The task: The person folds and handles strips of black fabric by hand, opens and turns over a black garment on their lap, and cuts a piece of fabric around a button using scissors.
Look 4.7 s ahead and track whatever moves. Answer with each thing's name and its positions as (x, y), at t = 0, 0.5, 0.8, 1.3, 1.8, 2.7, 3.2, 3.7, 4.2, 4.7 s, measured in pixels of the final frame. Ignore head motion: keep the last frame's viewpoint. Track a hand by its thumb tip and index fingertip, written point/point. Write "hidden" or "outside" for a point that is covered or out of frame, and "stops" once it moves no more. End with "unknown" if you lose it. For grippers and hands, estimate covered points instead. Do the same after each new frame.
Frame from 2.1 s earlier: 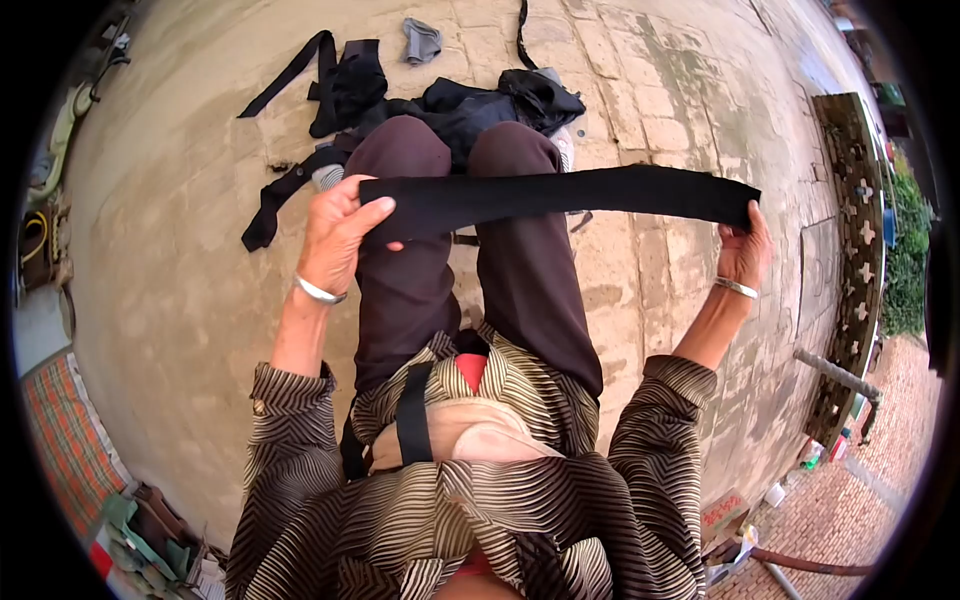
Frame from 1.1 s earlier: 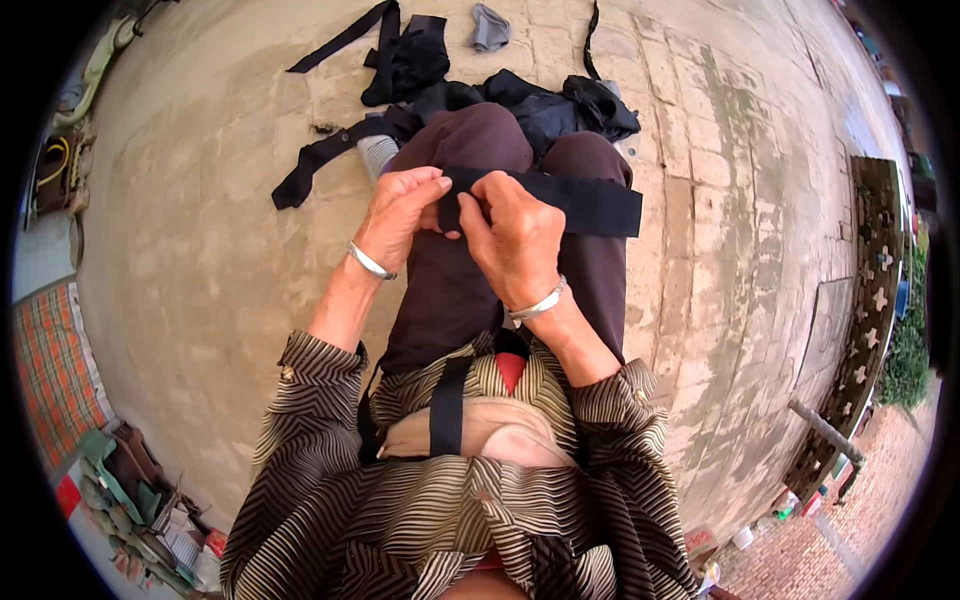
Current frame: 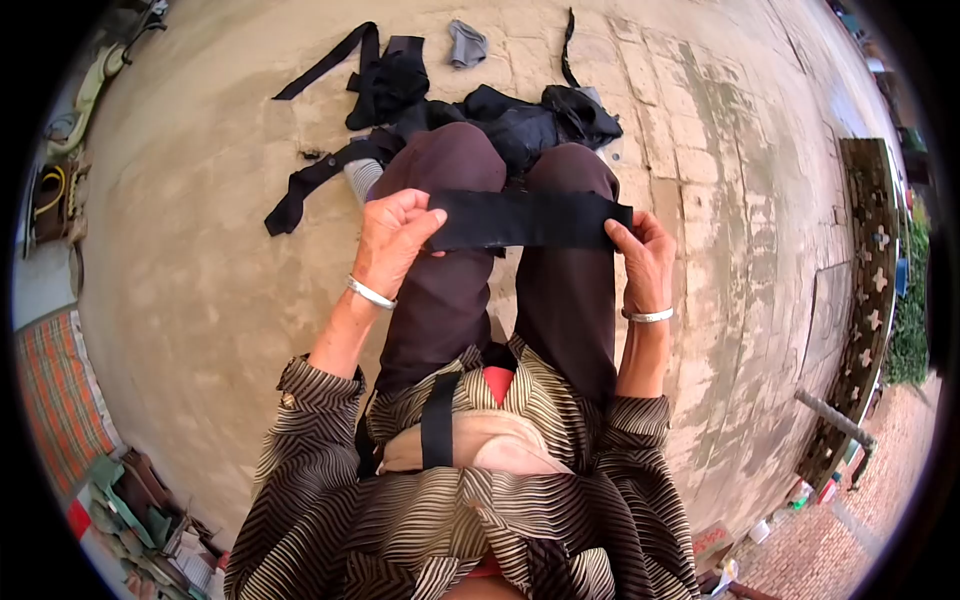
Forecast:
black fabric strip: (528, 219) (534, 221) (483, 219) (416, 201) (420, 217) (418, 227) (406, 218) (417, 217) (511, 234) (578, 263)
left hand: (443, 210)/(438, 213) (446, 220)/(449, 219) (408, 223)/(409, 228) (388, 234)/(391, 244) (388, 229)/(394, 228) (402, 233)/(377, 214) (396, 243)/(391, 222) (399, 245)/(410, 233) (437, 227)/(422, 187) (528, 244)/(529, 227)
right hand: (611, 221)/(616, 219) (621, 218)/(627, 215) (552, 205)/(571, 206) (403, 249)/(412, 232) (396, 278)/(398, 247) (443, 244)/(444, 224) (409, 251)/(422, 236) (435, 234)/(440, 223) (606, 261)/(603, 249) (662, 273)/(666, 263)

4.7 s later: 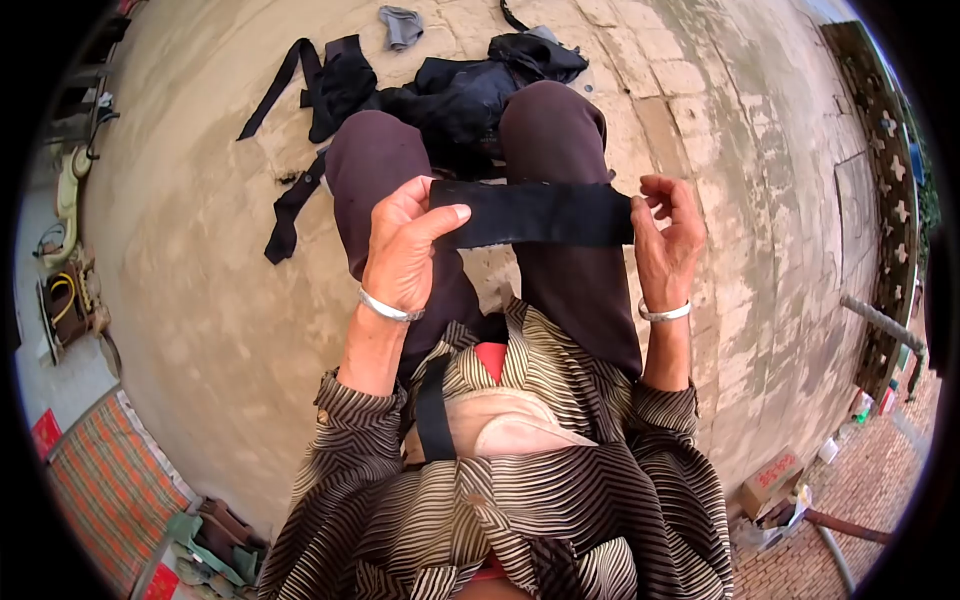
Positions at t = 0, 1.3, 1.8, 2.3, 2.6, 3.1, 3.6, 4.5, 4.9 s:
black fabric strip: (533, 213) (509, 222) (525, 221) (543, 215) (547, 212) (534, 233) (526, 230) (543, 218) (540, 218)
left hand: (464, 210)/(463, 190) (490, 214)/(477, 210) (492, 212)/(473, 212) (481, 212)/(465, 207) (476, 207)/(475, 196) (480, 221)/(477, 204) (481, 228)/(474, 221) (447, 211)/(443, 205) (444, 214)/(448, 207)
right hand: (641, 198)/(643, 186) (528, 195)/(532, 190) (549, 183)/(555, 181) (690, 157)/(685, 159) (663, 168)/(663, 162) (501, 210)/(510, 203) (510, 206)/(516, 201) (668, 207)/(660, 220) (634, 195)/(628, 208)

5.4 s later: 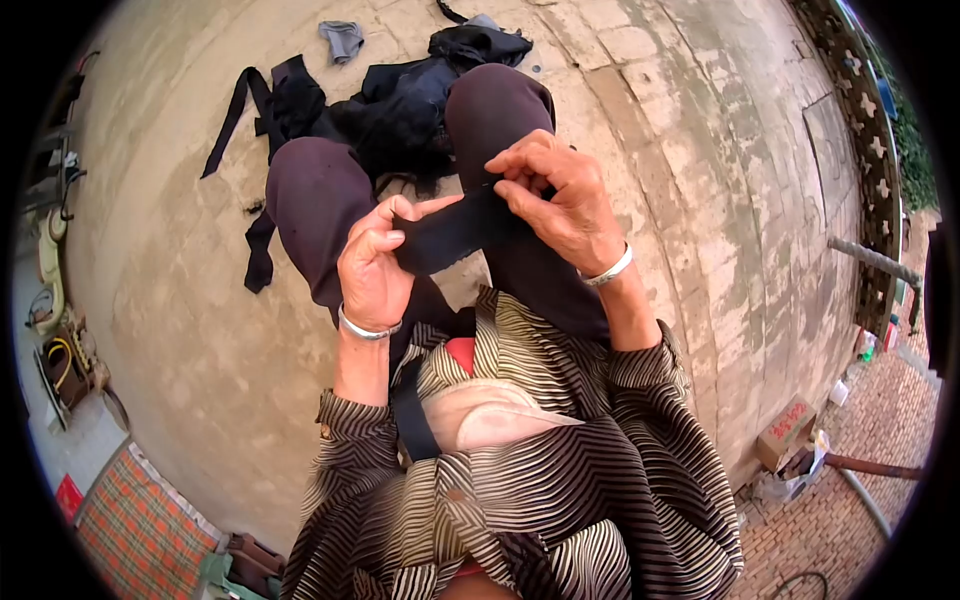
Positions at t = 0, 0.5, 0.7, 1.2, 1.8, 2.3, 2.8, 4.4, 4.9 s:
black fabric strip: (473, 222) (470, 223) (482, 209) (488, 208) (521, 192) (528, 192) (484, 200) (545, 146) (544, 147)
left hand: (393, 235)/(405, 221) (393, 237)/(408, 222) (387, 231)/(403, 211) (401, 214)/(405, 214) (417, 206)/(421, 206) (417, 213)/(430, 202) (402, 265)/(396, 246) unknown
right hand: (509, 190)/(503, 175) (499, 183)/(497, 178) (560, 137)/(558, 139) (619, 170)/(608, 185) (639, 168)/(634, 169) (656, 161)/(645, 163) (575, 140)/(571, 142) (570, 171)/(576, 170) (600, 163)/(594, 164)

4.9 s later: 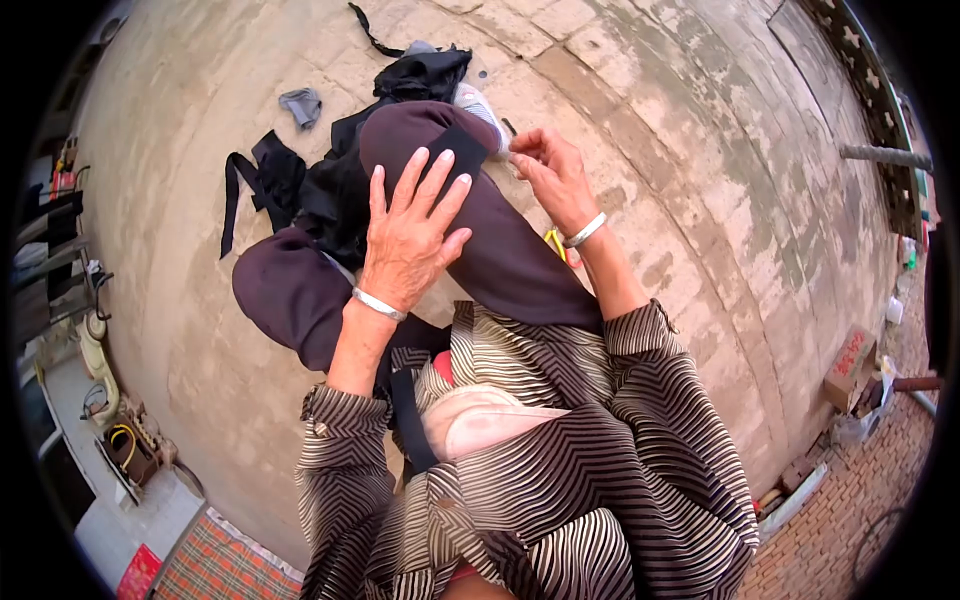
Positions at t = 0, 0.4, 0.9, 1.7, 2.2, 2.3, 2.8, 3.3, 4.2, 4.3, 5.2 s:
black fabric strip: (447, 159) (445, 182) (442, 196) (426, 199) (428, 237) (427, 238) (424, 242) (425, 252) (657, 228) (666, 244) (623, 242)
left hand: (456, 232)/(469, 177) (401, 200)/(374, 182) (413, 211)/(405, 217) (409, 204)/(421, 211) (379, 197)/(401, 223) (370, 195)/(397, 225) (407, 229)/(417, 214) (400, 254)/(408, 229) (407, 239)/(417, 234) (390, 241)/(399, 236) (362, 259)/(367, 255)
right hand: (515, 151)/(515, 153) (479, 144)/(479, 146) (474, 132)/(475, 127) (435, 162)/(428, 148) (454, 279)/(436, 267) (452, 279)/(435, 268) (441, 295)/(434, 268) (420, 282)/(434, 263) (661, 237)/(655, 224) (672, 243)/(667, 233) (621, 299)/(614, 301)

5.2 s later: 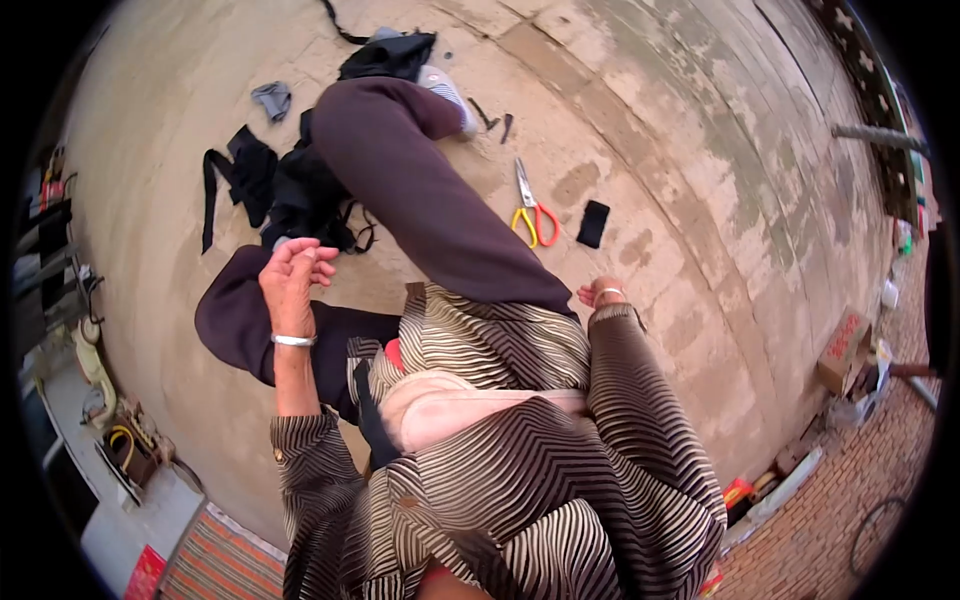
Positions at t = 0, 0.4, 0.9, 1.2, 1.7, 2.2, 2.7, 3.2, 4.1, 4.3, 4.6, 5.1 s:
black garment with gray pockets: (305, 174) (305, 174) (305, 174) (305, 174) (323, 117) (255, 125) (202, 197) (195, 211) (207, 173) (206, 177) (203, 188) (222, 172)
left hand: (309, 245)/(316, 241) (299, 225)/(306, 224) (340, 193)/(331, 187) (360, 155)/(333, 127) (346, 154)/(332, 134) (235, 150)/(243, 137) (169, 208)/(183, 189) (143, 245)/(151, 228) (244, 151)/(237, 138) (208, 164)/(214, 156) (187, 194)/(192, 179) (225, 228)/(191, 197)
right hand: (597, 278)/(590, 280) (614, 115)/(610, 111) (374, 20)/(383, 21) (366, 21)/(374, 19) (341, 30)/(348, 24) (318, 65)/(322, 47) (229, 161)/(202, 143) (284, 123)/(279, 119) (203, 151)/(206, 138) (239, 153)/(237, 132) (264, 139)/(259, 137) (198, 264)/(190, 253)

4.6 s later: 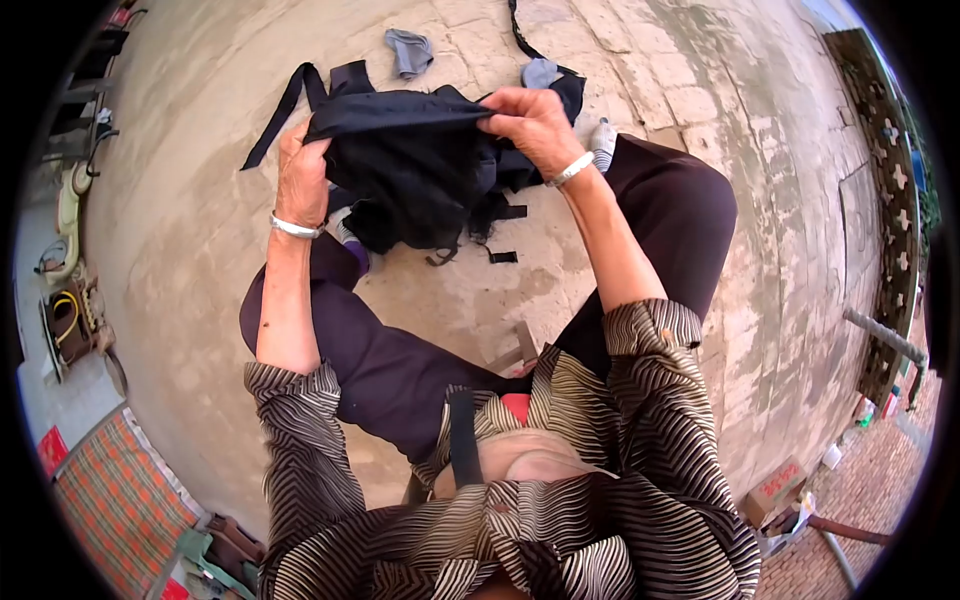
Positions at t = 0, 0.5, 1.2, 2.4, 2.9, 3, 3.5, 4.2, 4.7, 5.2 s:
black garment with gray pockets: (420, 162) (457, 166) (389, 195) (445, 177) (449, 198) (447, 202) (442, 223) (443, 215) (439, 203) (406, 200)
left hand: (338, 128)/(356, 113) (393, 220)/(358, 143) (202, 227)/(221, 214) (440, 261)/(459, 206) (398, 278)/(400, 273) (398, 284)/(398, 280) (389, 280)/(391, 266) (398, 262)/(417, 252) (376, 259)/(378, 257) (189, 247)/(205, 265)
right hand: (477, 131)/(470, 123) (339, 251)/(335, 231) (447, 237)/(460, 196) (492, 277)/(486, 269) (498, 283)/(496, 274) (498, 287)/(498, 278) (490, 265)/(489, 255) (498, 216)/(505, 197) (474, 201)/(490, 210) (561, 173)/(561, 172)

